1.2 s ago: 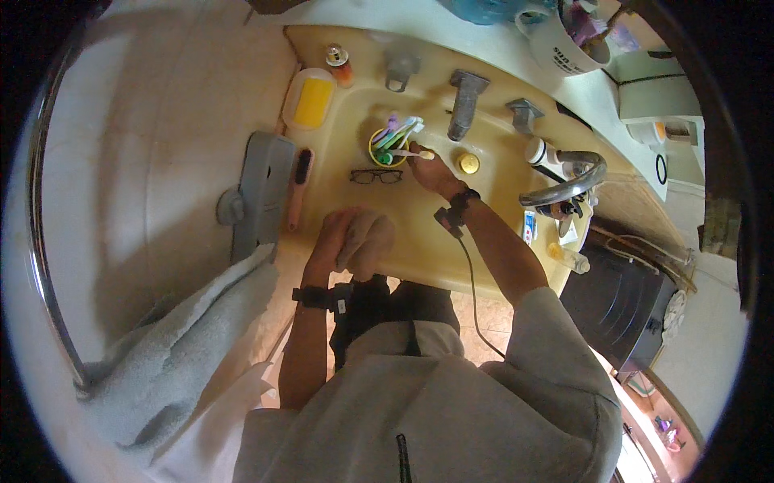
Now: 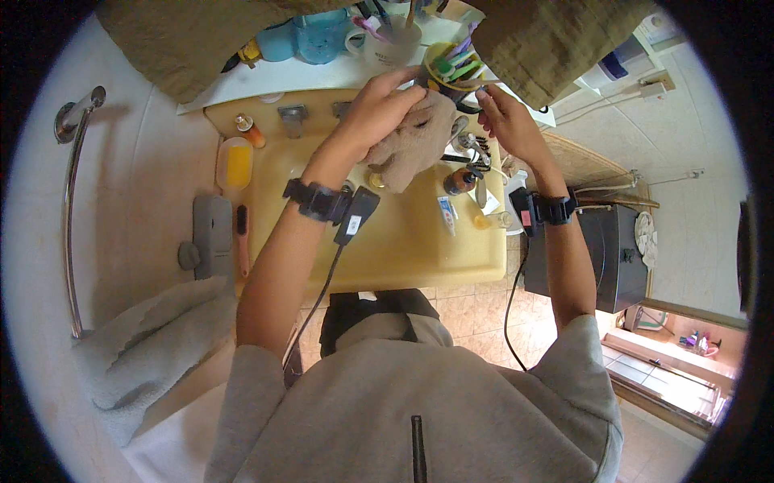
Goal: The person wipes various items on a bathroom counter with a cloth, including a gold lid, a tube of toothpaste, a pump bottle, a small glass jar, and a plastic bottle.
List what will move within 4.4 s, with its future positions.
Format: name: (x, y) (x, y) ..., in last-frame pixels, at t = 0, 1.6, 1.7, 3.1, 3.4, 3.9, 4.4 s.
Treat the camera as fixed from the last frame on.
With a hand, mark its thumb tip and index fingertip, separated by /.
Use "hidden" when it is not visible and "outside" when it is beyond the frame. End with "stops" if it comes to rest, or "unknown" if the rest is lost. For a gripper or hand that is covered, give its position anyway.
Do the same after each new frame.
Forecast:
beige cloth: (414, 139) (346, 296) (347, 297) (309, 316) (299, 304) (295, 270) (272, 283)
navy and yellow mug with toothbrushes: (455, 75) hidden hidden (446, 50) stops
black-framed eyeglasses: (306, 216) (306, 216) (306, 216) (304, 221) (293, 218) (210, 108) (198, 99)
left hand: (419, 89)/(424, 72) (340, 272)/(347, 266) (342, 272)/(348, 266) (280, 309)/(292, 296) (264, 297)/(282, 280) (262, 259)/(282, 239) (247, 283)/(263, 257)
right hand: (479, 94)/(478, 101) (447, 255)/(449, 256) (444, 257)/(447, 259) (311, 211)/(310, 209) (305, 212)/(305, 211) (234, 100)/(236, 88) (214, 81)/(216, 74)

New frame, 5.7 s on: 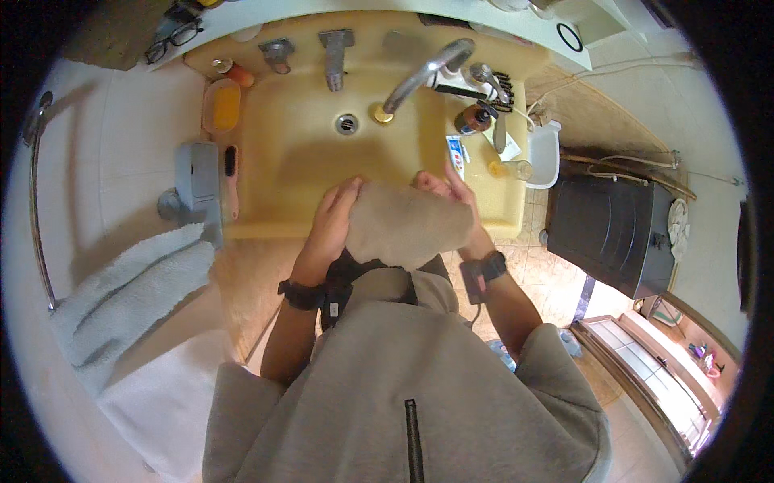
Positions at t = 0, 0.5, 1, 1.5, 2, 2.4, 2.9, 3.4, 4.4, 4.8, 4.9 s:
beige cloth: (406, 223) (454, 234) (459, 256) (410, 218) (410, 229) (418, 238) (413, 236) (422, 241) (424, 261) (416, 253) (425, 256)
small jar with gold lid: (380, 115) (380, 115) (378, 128) (399, 173) (401, 187) (404, 196) (415, 181) (415, 195) (413, 222) (393, 211) (403, 222)
left hand: (348, 181)/(364, 185) (377, 141)/(364, 122) (372, 139)/(365, 119) (395, 201)/(380, 135) (411, 215)/(371, 146) (409, 230)/(383, 151) (403, 215)/(383, 138) (413, 228)/(380, 145) (408, 246)/(376, 163) (402, 230)/(368, 165) (405, 244)/(387, 171)
right hand: (433, 186)/(400, 194) (444, 240)/(449, 222) (449, 256)/(461, 236) (449, 173)/(412, 159) (440, 169)/(415, 158) (434, 168)/(420, 157) (455, 177)/(415, 156) (453, 184)/(417, 162) (442, 193)/(405, 183) (429, 205)/(418, 179) (433, 206)/(417, 184)

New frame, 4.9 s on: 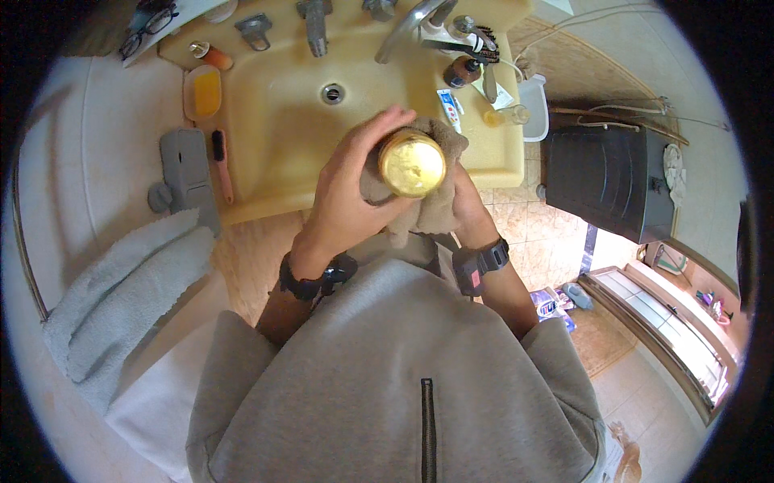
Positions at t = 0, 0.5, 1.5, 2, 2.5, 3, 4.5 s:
beige cloth: (435, 205) (448, 158) (385, 198) (452, 183) (375, 193) (380, 187) (429, 185)
small jar with gold lid: (412, 164) (367, 163) (366, 154) (366, 150) hidden hidden (370, 144)
left hand: (418, 187)/(392, 110) (400, 176)/(374, 123) (390, 188)/(378, 152) (388, 161)/(359, 117) (375, 172)/(362, 125) (387, 170)/(369, 119) (400, 164)/(371, 118)
right hand: (438, 151)/(416, 135) (481, 158)/(467, 137) (407, 223)/(379, 195) (435, 198)/(438, 139) (395, 214)/(368, 176) (391, 209)/(373, 165) (435, 198)/(424, 164)

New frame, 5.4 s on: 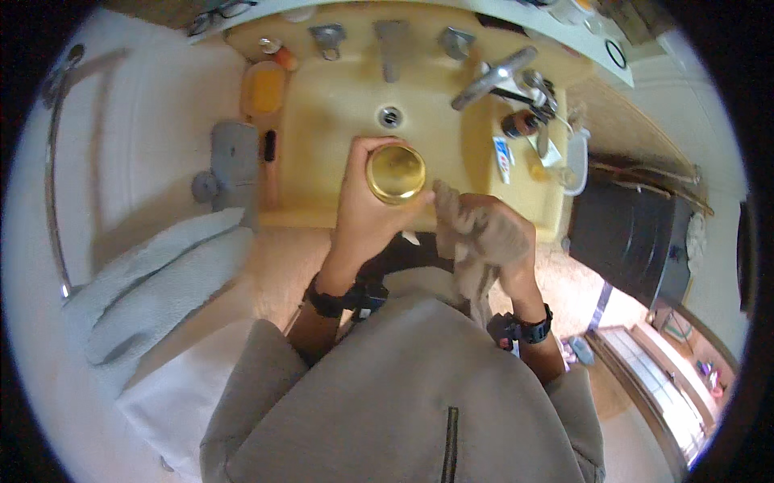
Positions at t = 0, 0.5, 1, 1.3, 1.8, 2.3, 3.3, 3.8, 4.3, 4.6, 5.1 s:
beige cloth: (481, 239) (407, 201) (422, 182) (434, 188) (445, 194) (457, 199) (400, 214) (398, 219) (383, 215) (371, 212) (414, 265)
small jar with gold lid: (395, 173) (348, 156) (286, 1) outside outside stops
white and blue toothpaste tube: (502, 158) (502, 158) (502, 158) (502, 158) (502, 158) (502, 158) (502, 158) (502, 158) (501, 157) (473, 166) (434, 232)
left hand: (431, 193)/(400, 147) (386, 173)/(318, 121) (315, 4)/outside outside outside (288, 7)/outside (373, 202)/(381, 186) (402, 221)/(399, 200) (347, 216)/(367, 198) (327, 203)/(351, 192) (416, 237)/(423, 216)
right hand: (464, 253)/(454, 220) (419, 180)/(399, 173) (438, 173)/(423, 164) (451, 181)/(437, 170) (459, 187)/(448, 174) (472, 193)/(458, 182) (439, 189)/(423, 180) (479, 177)/(489, 172) (500, 176)/(508, 173) (493, 189)/(489, 182) (439, 236)/(432, 229)

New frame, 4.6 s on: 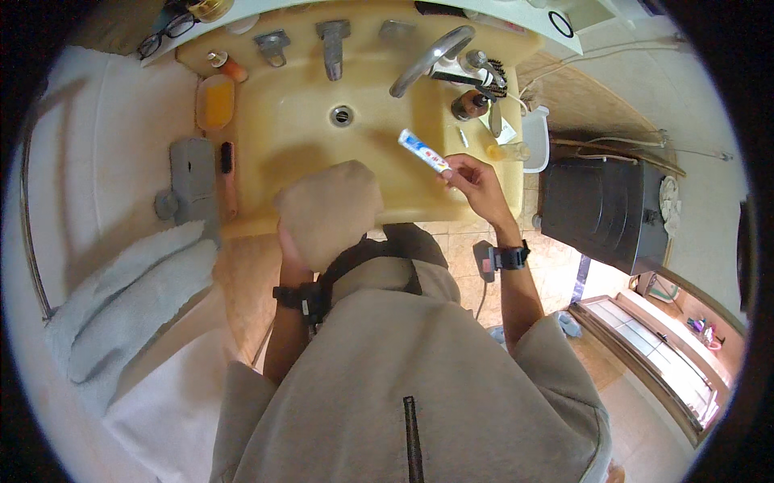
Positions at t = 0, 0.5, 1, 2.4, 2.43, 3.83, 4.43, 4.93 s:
beige cloth: (329, 211) (374, 257) (364, 262) (329, 254) (327, 253) (267, 36) (275, 120) (338, 214)
white and blue toothpaste tube: (424, 152) (387, 221) (384, 229) (342, 225) (340, 222) outside outside outside
left hand: (285, 207)/(308, 193) (372, 229)/(378, 207) (368, 241)/(372, 210) (329, 241)/(325, 203) (326, 240)/(321, 202) (286, 46)/(260, 2) (285, 119)/(261, 97) (307, 192)/(327, 183)
right hand: (448, 172)/(443, 167) (393, 223)/(386, 218) (402, 226)/(388, 217) (369, 213)/(361, 208) (368, 210)/(360, 204) outside (376, 137)/(371, 126) (454, 120)/(487, 110)

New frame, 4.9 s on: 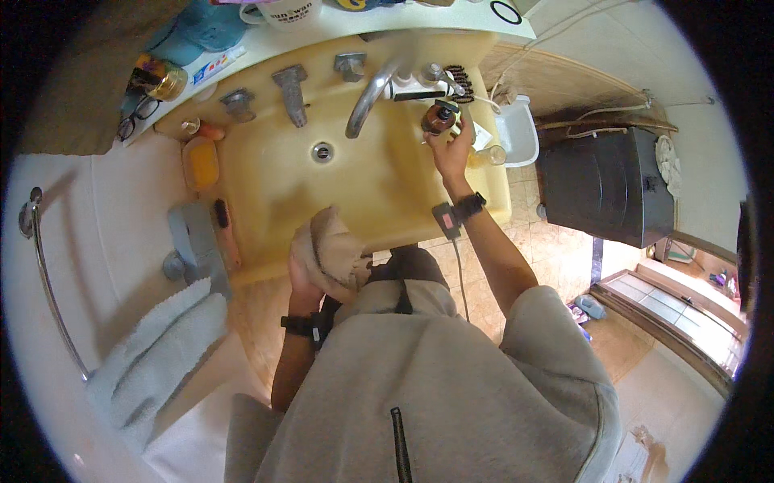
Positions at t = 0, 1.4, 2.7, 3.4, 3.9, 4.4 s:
beige cloth: (330, 251) (329, 222) (315, 207) (312, 218) (314, 210) (297, 209)
brown pump bottle: (439, 120) (331, 216) (317, 214) (315, 217) (320, 215) (313, 230)
left hand: (297, 236)/(314, 223) (302, 203)/(316, 185) (294, 202)/(290, 183) (286, 198)/(293, 185) (294, 197)/(303, 184) (279, 194)/(291, 186)
right hand: (426, 135)/(458, 117) (348, 230)/(355, 189) (335, 237)/(334, 184) (336, 233)/(335, 184) (334, 231)/(334, 183) (330, 238)/(325, 192)

